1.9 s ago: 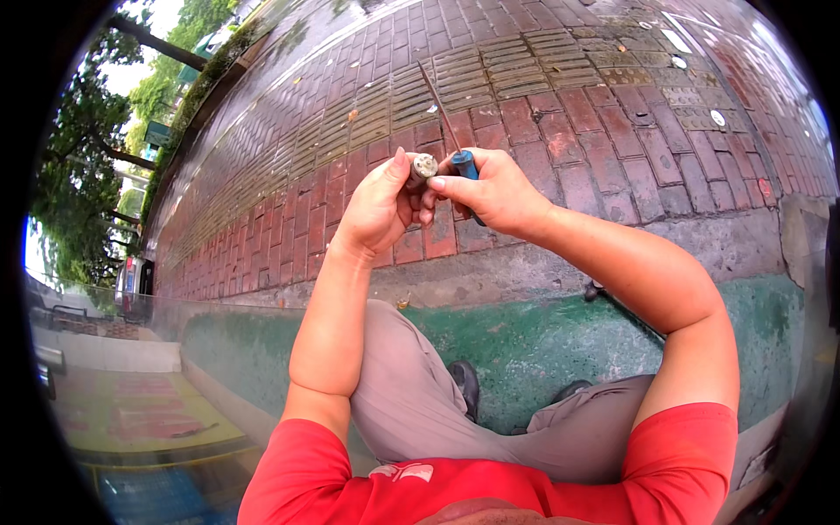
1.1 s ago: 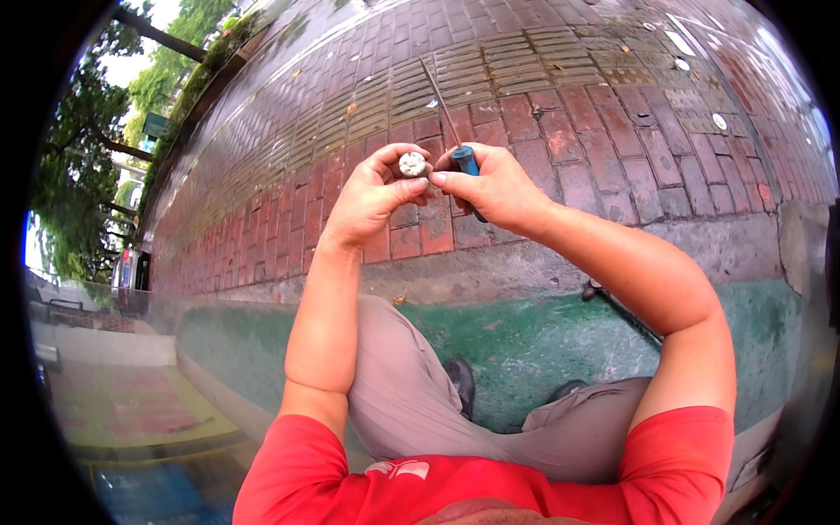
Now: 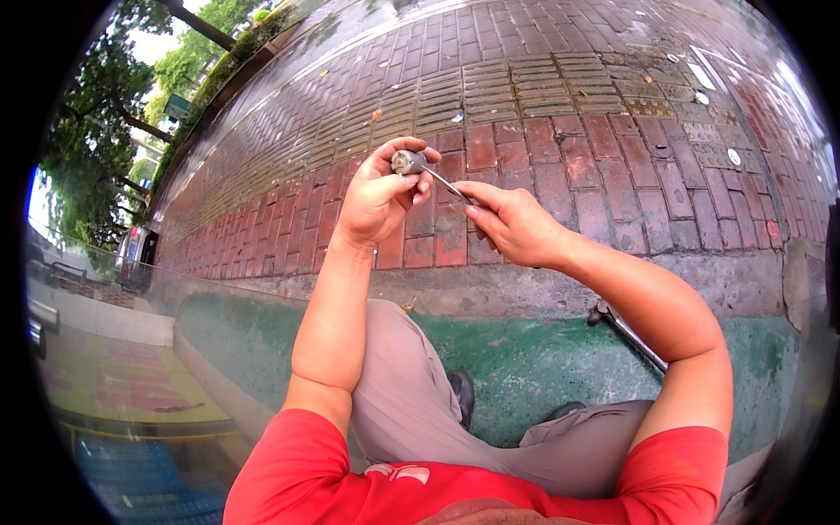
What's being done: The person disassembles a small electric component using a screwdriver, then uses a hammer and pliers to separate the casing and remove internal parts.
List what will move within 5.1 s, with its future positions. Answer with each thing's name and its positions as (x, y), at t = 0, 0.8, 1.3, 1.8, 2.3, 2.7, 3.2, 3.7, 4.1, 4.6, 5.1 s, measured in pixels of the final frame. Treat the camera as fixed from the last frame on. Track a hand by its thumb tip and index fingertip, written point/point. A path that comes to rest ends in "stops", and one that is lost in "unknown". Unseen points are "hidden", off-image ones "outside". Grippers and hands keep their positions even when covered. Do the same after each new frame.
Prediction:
small cylindrical metal motor: (408, 163) (404, 168) (400, 174) (409, 174) (415, 173) (415, 177) (426, 182) (456, 194) (461, 192) (458, 195) (443, 181)
blue-handled screwdriver: (462, 196) (450, 193) (444, 193) (452, 191) (458, 192) (463, 197) (483, 187) (492, 184) (491, 186) (492, 187) (489, 176)
left hand: (414, 177)/(421, 144) (412, 187)/(426, 151) (421, 193)/(424, 155) (439, 192)/(431, 161) (440, 187)/(426, 161) (441, 191)/(425, 171) (448, 197)/(434, 176) (466, 207)/(461, 180) (466, 207)/(463, 182) (466, 212)/(470, 185) (458, 192)/(452, 177)
right hand: (470, 214)/(451, 189) (470, 215)/(451, 188) (468, 218)/(447, 190) (475, 213)/(456, 186) (478, 211)/(459, 186) (478, 212)/(462, 193) (477, 205)/(474, 191) (469, 211)/(475, 185) (475, 204)/(476, 185) (473, 207)/(471, 183) (479, 188)/(474, 168)

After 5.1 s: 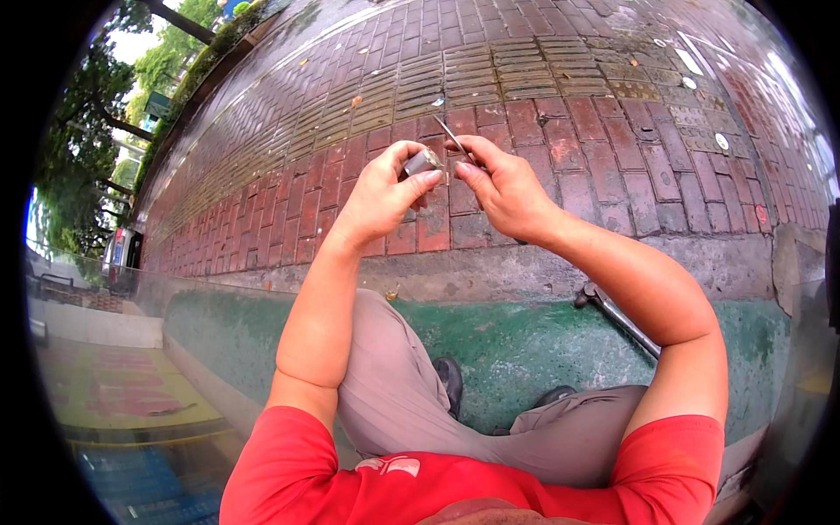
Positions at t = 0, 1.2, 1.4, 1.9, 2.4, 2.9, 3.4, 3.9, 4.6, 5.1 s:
small cylindrical metal motor: (421, 164) (436, 166) (435, 166) (430, 160) (398, 149) (395, 152) (395, 160) (390, 175) (386, 181) (387, 184)
blue-handled screwdriver: (470, 157) (474, 170) (474, 170) (464, 162) (448, 172) (449, 177) (445, 180) (432, 197) (431, 201) (428, 202)
left hand: (438, 175)/(431, 160) (444, 186)/(441, 151) (442, 185)/(438, 151) (433, 167)/(434, 140) (378, 132)/(406, 128) (380, 134)/(409, 134) (382, 137)/(411, 137) (384, 145)/(409, 165) (381, 153)/(408, 169) (381, 159)/(408, 167)
right hand: (459, 171)/(454, 150) (456, 176)/(451, 172) (457, 177)/(451, 177) (457, 170)/(455, 181) (449, 183)/(438, 180) (448, 188)/(440, 182) (447, 190)/(436, 182) (440, 209)/(437, 201) (443, 216)/(424, 195) (446, 219)/(426, 195)

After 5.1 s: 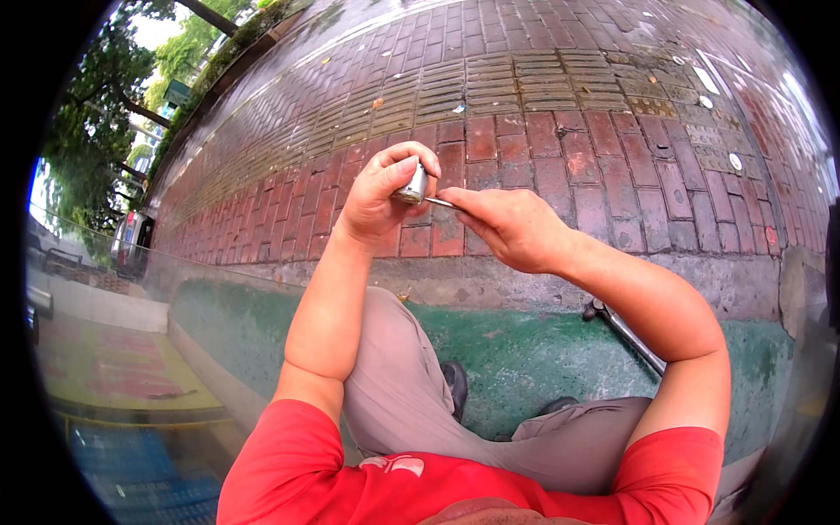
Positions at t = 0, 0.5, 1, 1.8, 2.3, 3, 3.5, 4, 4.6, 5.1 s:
small cylindrical metal motor: (411, 184) (415, 172) (418, 169) (440, 150) stops
blue-handled screwdriver: (449, 205) (463, 192) (466, 191) (471, 177) (471, 179) (477, 173) stops
left hand: (407, 159)/(432, 169) (408, 143)/(431, 156) (409, 139)/(436, 153) (442, 166)/(443, 137) (447, 172)/(448, 140) (446, 166)/(451, 140) (447, 166)/(449, 140) stops
right hand: (465, 222)/(448, 197) (469, 206)/(454, 185) (470, 203)/(457, 184) (476, 188)/(464, 169) (474, 190)/(462, 172) (480, 185)/(468, 168) (478, 184)/(465, 169) (475, 188)/(462, 170) (478, 186)/(466, 171) (480, 187)/(469, 171)

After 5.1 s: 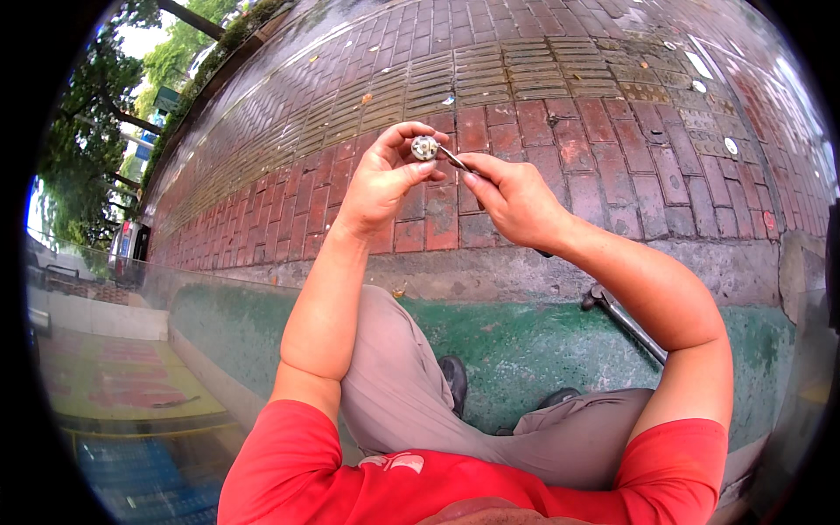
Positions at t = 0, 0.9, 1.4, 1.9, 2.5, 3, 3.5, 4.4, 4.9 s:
small cylindrical metal motor: (424, 148) (422, 149) (421, 151) (421, 155) (420, 156) (400, 132) (434, 248) (491, 289) (482, 276)
blue-handled screwdriver: (466, 168) (469, 170) (481, 175) (466, 174) (456, 166) (554, 195) (599, 308) (516, 275) (477, 241)
left hand: (431, 164)/(431, 130) (436, 164)/(428, 134) (437, 162)/(427, 139) (439, 166)/(430, 140) (439, 167)/(434, 146) (407, 138)/(403, 120) (445, 254)/(441, 243) (496, 297)/(490, 281) (481, 257)/(478, 247)
right hand: (469, 180)/(458, 164) (470, 181)/(460, 167) (475, 180)/(467, 166) (469, 184)/(456, 169) (470, 182)/(454, 162) (532, 185)/(534, 188) (578, 299)/(584, 297) (518, 279)/(519, 270) (473, 246)/(486, 228)

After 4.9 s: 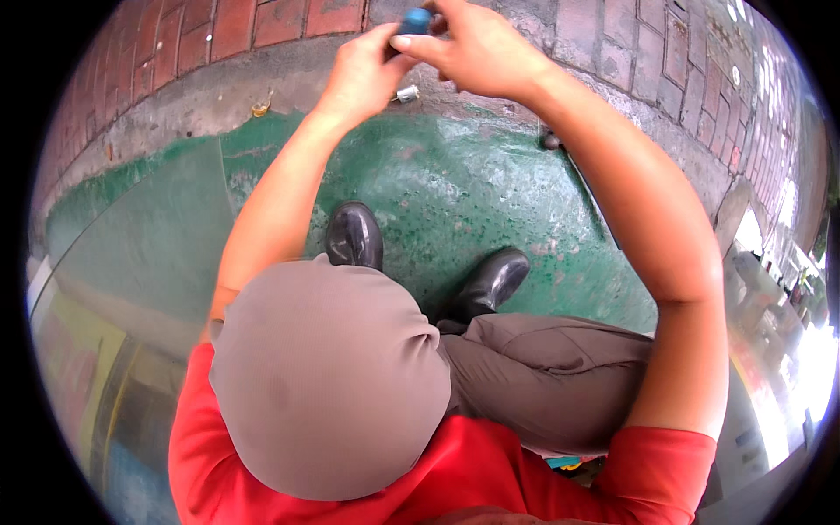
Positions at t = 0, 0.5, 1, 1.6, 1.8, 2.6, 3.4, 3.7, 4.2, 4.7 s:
blue-handled screwdriver: (412, 29) (388, 65) (390, 64) (389, 62) (390, 61) (340, 47) (397, 70) (391, 98) (325, 53) (340, 53)
ball-peen hammer: (579, 177) (579, 177) (574, 163) (576, 161) (575, 160) (570, 149) (563, 165) (555, 164) (567, 176) (559, 175)
left hand: (412, 56)/(406, 38) (406, 75)/(407, 63) (405, 74)/(407, 65) (403, 72)/(405, 64) (403, 73)/(404, 63) (356, 50)/(355, 37) (399, 84)/(385, 73) (388, 96)/(394, 90) (345, 44)/(339, 48) (363, 51)/(356, 44)
right hand: (414, 41)/(438, 11) (594, 183)/(610, 165) (573, 174)/(583, 160) (573, 171)/(581, 160) (572, 172)/(581, 159) (561, 157)/(575, 153) (554, 172)/(566, 163) (548, 173)/(560, 166) (554, 177)/(566, 179) (548, 181)/(561, 176)

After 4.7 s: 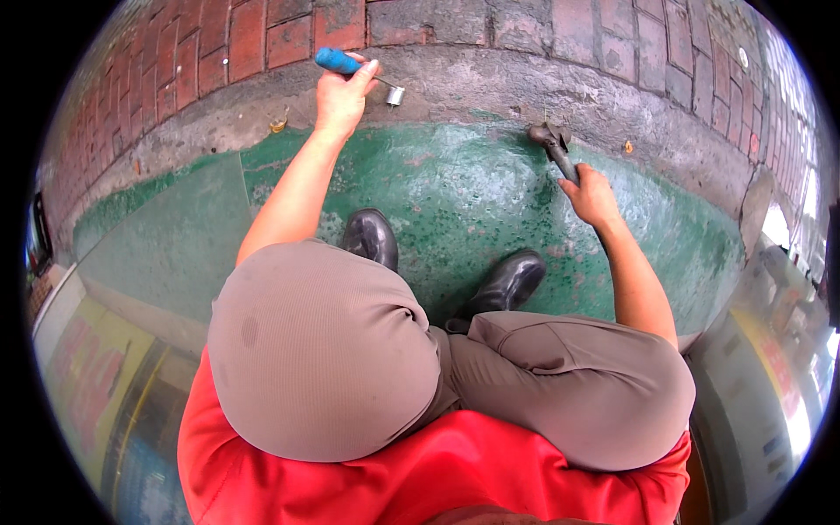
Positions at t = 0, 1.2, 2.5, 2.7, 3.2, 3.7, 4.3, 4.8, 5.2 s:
blue-handled screwdriver: (350, 67) (359, 65) (371, 64) (371, 71) (350, 68) (365, 77) stops
ball-peen hammer: (572, 175) (568, 181) (559, 139) (512, 80) (517, 92) (556, 133) (555, 138) stops
left hand: (371, 64)/(365, 58) (382, 66)/(368, 63) (395, 68)/(378, 67) (392, 76)/(375, 76) (374, 68)/(364, 64) (385, 80)/(378, 74) stops
right hand: (563, 182)/(577, 178) (559, 188)/(573, 181) (548, 154)/(561, 141) (501, 108)/(514, 87) (507, 103)/(527, 97) (546, 145)/(565, 142) (544, 147)/(562, 142) stops

